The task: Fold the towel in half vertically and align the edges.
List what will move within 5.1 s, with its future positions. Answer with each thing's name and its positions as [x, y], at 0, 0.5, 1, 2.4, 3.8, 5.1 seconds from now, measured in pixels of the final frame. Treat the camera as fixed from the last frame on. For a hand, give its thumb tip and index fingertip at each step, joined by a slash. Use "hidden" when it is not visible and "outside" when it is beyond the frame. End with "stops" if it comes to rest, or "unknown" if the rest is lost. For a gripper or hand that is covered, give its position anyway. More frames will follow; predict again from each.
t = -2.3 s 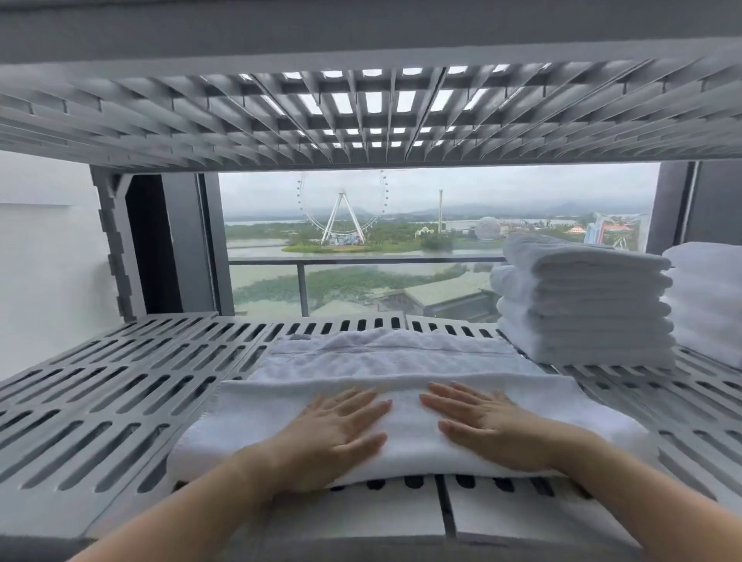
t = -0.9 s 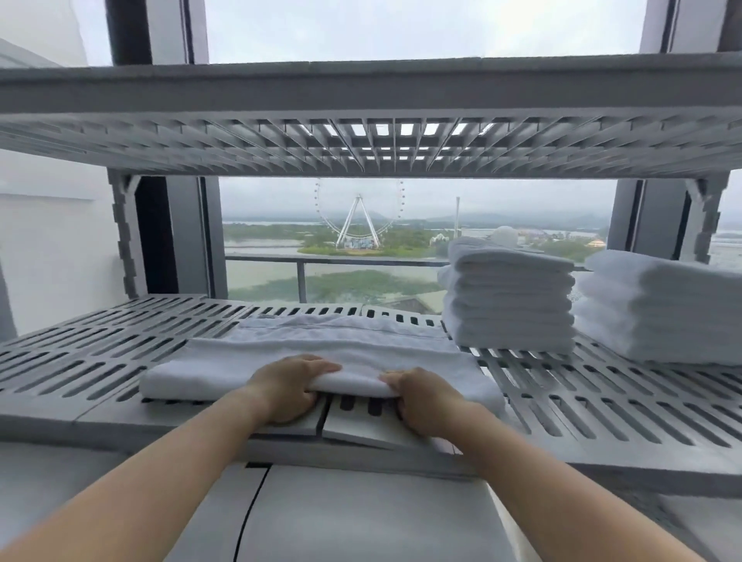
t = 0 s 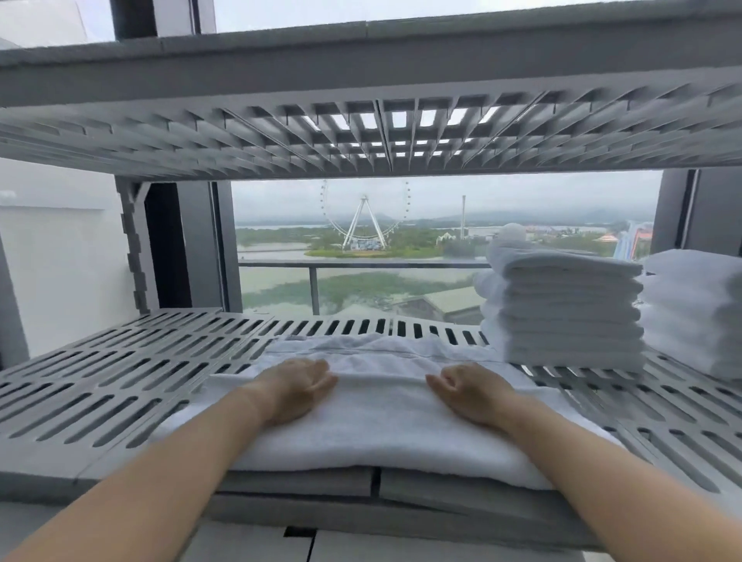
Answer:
white towel: [383, 408] [383, 399] [383, 399] [383, 399] [381, 378] [368, 429]
left hand: [336, 378]/[328, 383] [384, 365]/[391, 356] [352, 363]/[365, 354] [360, 344]/[363, 333] [343, 337]/[342, 331] [295, 409]/[300, 402]
right hand: [428, 374]/[451, 398] [409, 370]/[409, 365] [431, 368]/[425, 358] [414, 342]/[410, 334] [432, 340]/[427, 334] [455, 414]/[441, 390]

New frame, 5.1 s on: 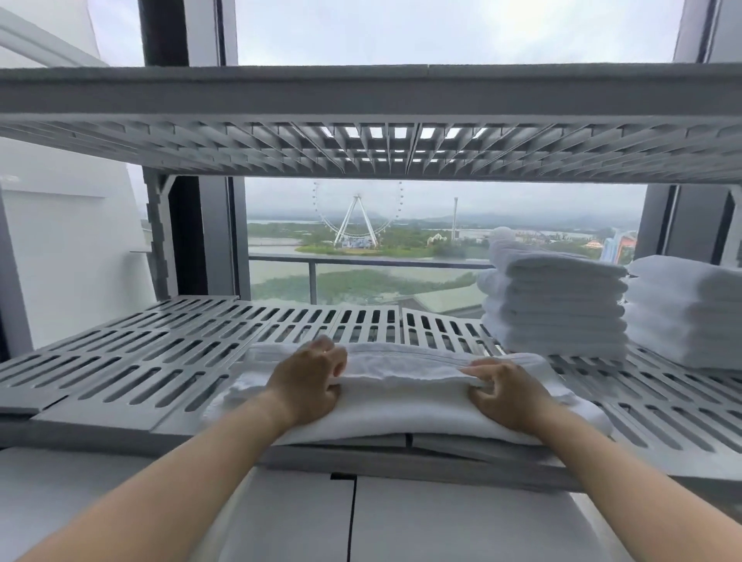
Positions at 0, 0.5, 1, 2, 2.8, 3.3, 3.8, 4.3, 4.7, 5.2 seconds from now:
white towel: [403, 392] [403, 373] [400, 355] [388, 366] [391, 369] [396, 365] [393, 364] [402, 359] [414, 355] [415, 371]
left hand: [333, 379]/[339, 372] [348, 361]/[360, 345] [355, 309]/[347, 307] [340, 324]/[368, 312] [351, 325]/[367, 313] [363, 340]/[354, 340] [343, 341]/[340, 341] [337, 338]/[327, 344] [345, 316]/[323, 323] [344, 346]/[317, 350]
right hand: [469, 387]/[455, 368] [454, 363]/[445, 355] [449, 311]/[459, 324] [447, 330]/[439, 330] [429, 325]/[423, 313] [437, 332]/[457, 348] [448, 336]/[458, 342] [484, 345]/[496, 348] [496, 316]/[512, 326] [510, 340]/[526, 352]

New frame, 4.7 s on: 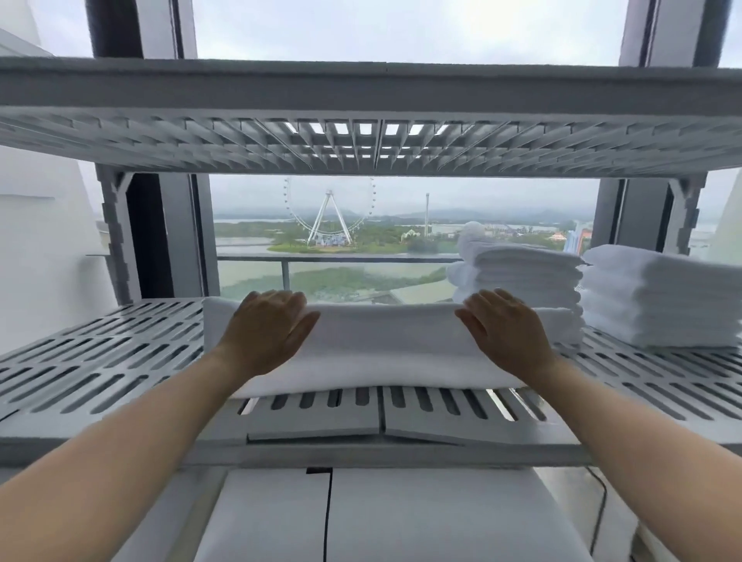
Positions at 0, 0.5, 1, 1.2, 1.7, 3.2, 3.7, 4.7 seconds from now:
white towel: [385, 346] [386, 363] [384, 366] [378, 361] [370, 361] [366, 353] [371, 354] [382, 361]
left hand: [316, 312]/[294, 320] [314, 341]/[288, 346] [316, 339]/[292, 347] [319, 334]/[299, 345] [318, 345]/[299, 358] [355, 385]/[356, 350] [347, 355]/[353, 352] [325, 377]/[302, 376]
right hand: [462, 306]/[477, 315] [474, 327]/[490, 339] [466, 328]/[483, 341] [442, 332]/[458, 337] [421, 346]/[435, 347] [435, 356]/[424, 351] [456, 360]/[448, 358] [448, 386]/[465, 363]

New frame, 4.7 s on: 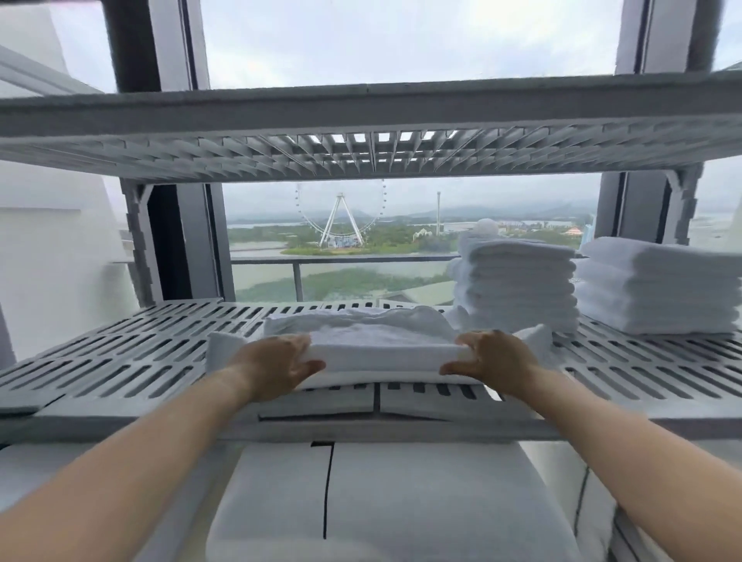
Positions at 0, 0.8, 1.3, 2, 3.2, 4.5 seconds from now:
white towel: [377, 348] [378, 375] [384, 391] [380, 374] [372, 357] [383, 379]
left hand: [326, 361]/[306, 361] [319, 419]/[322, 408] [342, 341]/[346, 364] [337, 323]/[339, 306] [332, 314]/[337, 313] [363, 417]/[365, 394]
right hand: [437, 369]/[455, 349] [457, 407]/[472, 401] [430, 343]/[431, 350] [419, 319]/[415, 301] [397, 315]/[401, 315] [439, 398]/[437, 389]

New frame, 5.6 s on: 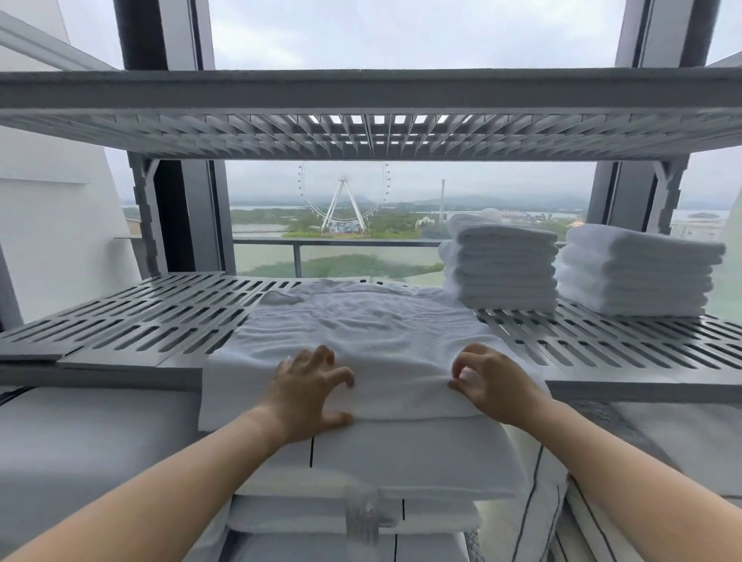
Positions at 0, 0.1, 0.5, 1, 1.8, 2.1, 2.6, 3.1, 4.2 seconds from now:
white towel: [373, 348] [374, 349] [374, 348] [368, 344] [364, 305] [364, 309] [358, 316] [363, 316] [371, 315]
left hand: [354, 417]/[351, 380] [352, 417]/[348, 385] [345, 396]/[339, 395] [304, 396]/[321, 384] [319, 271]/[303, 276] [319, 288]/[309, 281] [320, 301]/[302, 311] [339, 300]/[323, 310] [374, 312]/[376, 304]
right hand: [448, 381]/[455, 378] [440, 392]/[446, 378] [448, 411]/[445, 398] [486, 378]/[470, 376] [448, 272]/[445, 279] [444, 278]/[446, 287] [432, 300]/[432, 307] [401, 294]/[414, 309] [406, 309]/[405, 303]

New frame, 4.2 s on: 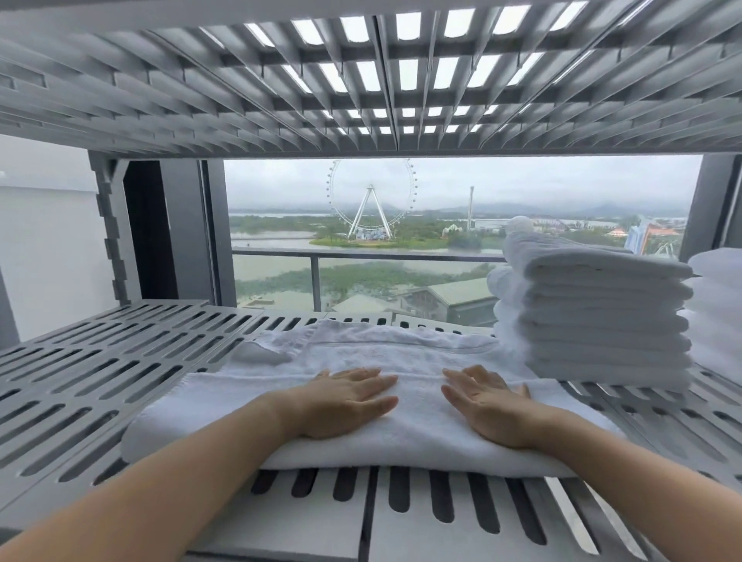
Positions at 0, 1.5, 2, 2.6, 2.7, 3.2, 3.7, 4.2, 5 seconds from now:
white towel: [388, 400] [388, 403] [380, 393] [368, 412] [366, 413] [367, 442] [386, 402] [383, 406] [380, 411]
left hand: [393, 402]/[398, 376] [374, 338]/[368, 323] [338, 329]/[339, 318] [281, 347]/[302, 347] [261, 370]/[295, 370] [287, 418]/[302, 392] [311, 384]/[319, 372] [310, 397]/[319, 384] [431, 429]/[433, 423]
right hand: [445, 387]/[444, 369] [425, 329]/[423, 327] [427, 326]/[430, 318] [467, 370]/[452, 351] [484, 392]/[457, 370] [509, 443]/[487, 421] [497, 394]/[469, 357] [495, 411]/[467, 389] [551, 425]/[510, 415]

